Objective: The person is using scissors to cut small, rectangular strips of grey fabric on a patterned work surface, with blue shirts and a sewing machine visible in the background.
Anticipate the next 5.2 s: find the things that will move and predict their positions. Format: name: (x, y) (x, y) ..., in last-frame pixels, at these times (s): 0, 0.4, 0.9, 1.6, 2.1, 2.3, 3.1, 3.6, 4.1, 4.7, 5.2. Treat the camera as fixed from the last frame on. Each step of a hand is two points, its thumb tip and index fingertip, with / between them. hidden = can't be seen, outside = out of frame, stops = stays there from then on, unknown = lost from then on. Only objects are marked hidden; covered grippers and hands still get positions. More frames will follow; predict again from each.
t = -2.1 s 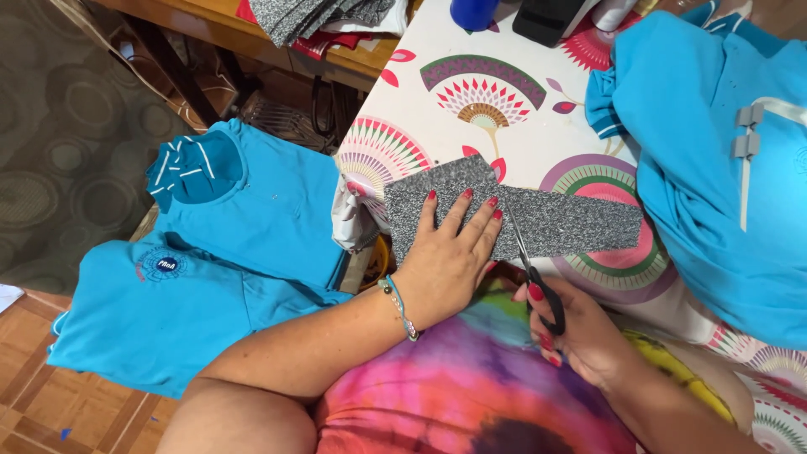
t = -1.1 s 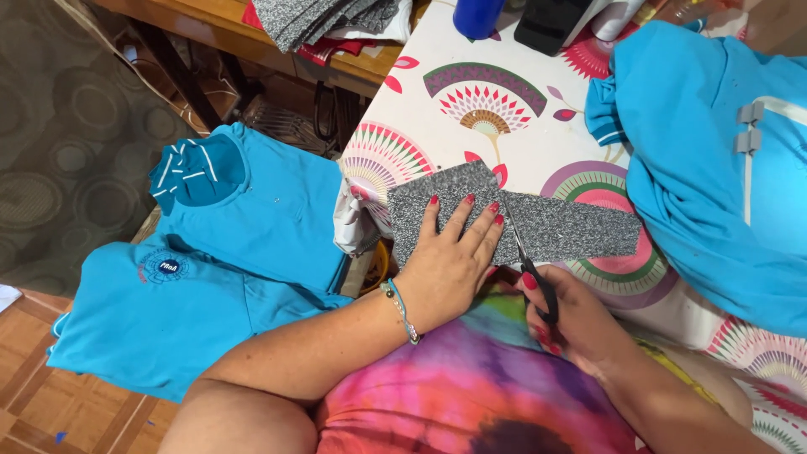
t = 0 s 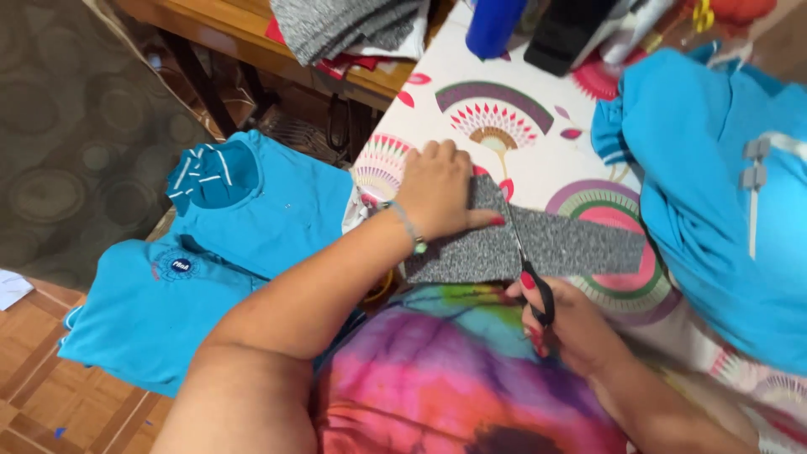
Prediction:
black-handled scissors: (528, 271) (548, 248) (578, 197) (568, 210) (566, 208) (565, 211) (569, 200) (562, 203) (556, 199) (620, 298) outside
wide grey speckled fabric piece: (467, 242) (476, 229) (507, 180) (497, 188) (495, 188) (493, 189) (497, 192) (496, 197) (496, 199) (485, 209) (451, 195)
left hand: (497, 219)/(462, 167) (514, 207)/(501, 180) (551, 141)/(540, 141) (541, 155)/(545, 149) (539, 154)/(540, 149) (539, 156)/(546, 150) (541, 160)/(546, 156) (539, 163)/(546, 161) (541, 167)/(541, 164) (523, 175)/(529, 170) (475, 170)/(485, 165)
right hand: (523, 272)/(511, 290) (546, 274)/(526, 274) (579, 228)/(566, 225) (560, 239)/(562, 233) (557, 236)/(561, 233) (559, 240)/(553, 225) (564, 226)/(563, 229) (557, 228)/(561, 232) (545, 226)/(536, 205) (593, 324)/(629, 259) outside

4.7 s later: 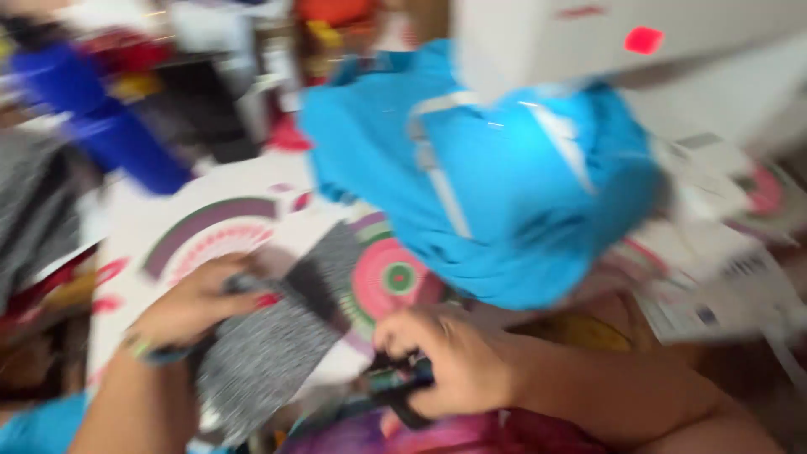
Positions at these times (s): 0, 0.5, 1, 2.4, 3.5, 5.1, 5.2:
black-handled scissors: (397, 382) (735, 298) hidden hidden hidden hidden hidden
large gold-handled shears: hidden hidden hidden hidden hidden (316, 115) (332, 211)
wide grey speckled fabric piece: (258, 359) (245, 345) (275, 332) (264, 312) (210, 348) (199, 400) (199, 400)
narrow grey speckled fabric strip: (325, 267) (325, 267) (325, 267) (352, 337) (277, 216) (329, 231) (329, 231)
left hand: (269, 300)/(279, 283) (247, 304)/(256, 288) (298, 287)/(298, 272) (291, 274)/(302, 223) (273, 425)/(261, 348) (247, 384)/(153, 347) (251, 385)/(109, 377)
right hand: (393, 429)/(381, 339) (753, 315)/(789, 307) (540, 197)/(537, 179) (405, 353)/(387, 322) (293, 214)/(287, 206) (390, 58)/(376, 47) (407, 172)/(388, 169)

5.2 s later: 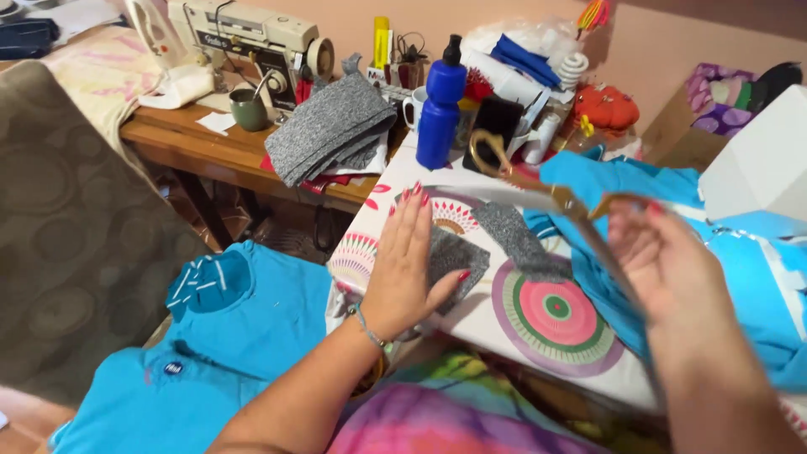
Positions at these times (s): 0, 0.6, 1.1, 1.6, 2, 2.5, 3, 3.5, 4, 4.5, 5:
large gold-handled shears: (570, 206) (483, 298) (441, 317) (530, 352) (580, 367) (573, 387) (557, 358) (566, 362) (569, 363) (571, 367) (591, 395)
wide grey speckled fabric piece: (444, 265) (444, 265) (444, 265) (444, 265) (442, 256) (470, 273) (474, 274) (468, 269) (471, 268) (472, 271) (496, 286)
left hand: (464, 270)/(430, 205) (485, 326)/(507, 247) (440, 283)/(475, 332) (479, 328)/(473, 303) (444, 293)/(416, 246) (460, 311)/(453, 255) (474, 310)/(459, 259) (468, 328)/(477, 312) (470, 330)/(478, 318) (468, 325)/(479, 323) (503, 317)/(505, 304)
right hand: (646, 205)/(632, 197) (539, 320)/(523, 311) (490, 361)/(517, 362) (568, 394)/(554, 363) (608, 403)/(609, 368) (604, 423)/(581, 416) (576, 403)/(555, 390) (584, 401)/(564, 394) (588, 405)/(570, 393) (586, 406)/(571, 402) (610, 438)/(593, 435)

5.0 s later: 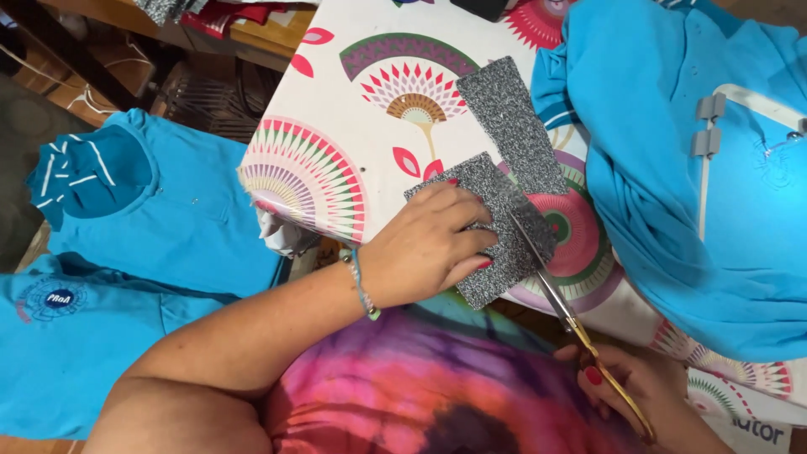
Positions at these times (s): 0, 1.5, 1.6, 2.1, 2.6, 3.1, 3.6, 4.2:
left hand: (493, 266)/(496, 244) (499, 281)/(485, 204) (499, 281)/(485, 205) (497, 281)/(485, 205) (498, 281)/(484, 202) (496, 282)/(484, 203) (496, 284)/(481, 196) (496, 284)/(478, 199)
right hand: (583, 369)/(564, 360) (596, 369)/(574, 350) (594, 365)/(573, 351) (591, 365)/(575, 358) (590, 365)/(574, 354) (588, 363)/(576, 352) (582, 354)/(571, 343) (580, 355)/(571, 346)

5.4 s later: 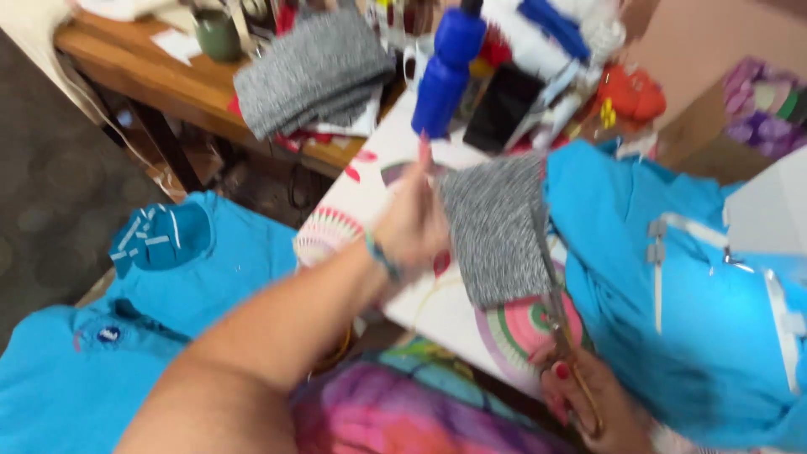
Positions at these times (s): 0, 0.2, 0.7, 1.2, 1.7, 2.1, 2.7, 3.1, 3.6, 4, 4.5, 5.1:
large gold-handled shears: (559, 322) (552, 310) (571, 320) (574, 319) (574, 321) (569, 315) (571, 312) (583, 305) (588, 293) (576, 289) (572, 286) (535, 263)
wide grey speckled fabric piece: (496, 231) (494, 220) (527, 231) (541, 234) (542, 241) (536, 244) (534, 252) (536, 268) (540, 286) (535, 283) (528, 287) (498, 265)
left hand: (438, 144)/(499, 159) (477, 190)/(497, 189) (508, 187)/(539, 194) (528, 182)/(565, 186) (531, 186)/(564, 193) (527, 192)/(558, 201) (526, 201)/(551, 210) (532, 219)/(556, 231) (547, 228)/(559, 248) (533, 234)/(552, 247) (526, 238)/(546, 252) (494, 215)/(507, 228)
right hand: (557, 365)/(534, 365) (547, 354)/(527, 351) (540, 349)/(526, 321) (546, 345)/(530, 327) (540, 338)/(533, 322) (535, 335)/(527, 322) (537, 334)/(531, 329) (540, 331)/(544, 284) (535, 335)/(544, 294) (531, 331)/(537, 316) (528, 325)/(531, 300) (522, 294)/(517, 302)

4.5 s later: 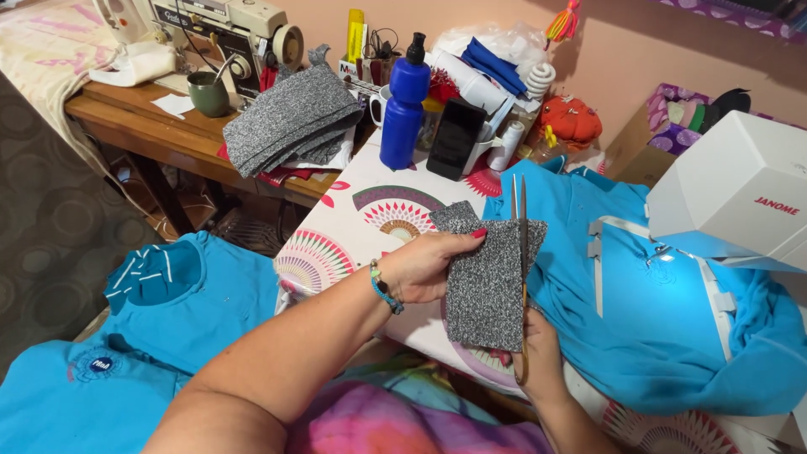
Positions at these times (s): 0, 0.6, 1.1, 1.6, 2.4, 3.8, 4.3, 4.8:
large gold-handled shears: (523, 280) (499, 269) (490, 257) (474, 270) (462, 275) stops
wide grey speckled fabric piece: (487, 285) (462, 270) (459, 268) (430, 260) (425, 289) (448, 319) stops
left hand: (480, 241)/(499, 252) (454, 225)/(468, 238) (445, 225)/(462, 236) (420, 221)/(434, 228) (420, 243)/(437, 247) (457, 326)/(471, 285) (458, 318)/(469, 290) (458, 304)/(471, 285)
right hand: (493, 323)/(495, 301) (491, 299)/(488, 308) (469, 295)/(469, 282) (473, 292)/(480, 284) (452, 328)/(442, 320) (473, 309)/(476, 306) (475, 312)/(474, 313) (467, 317)/(486, 302)

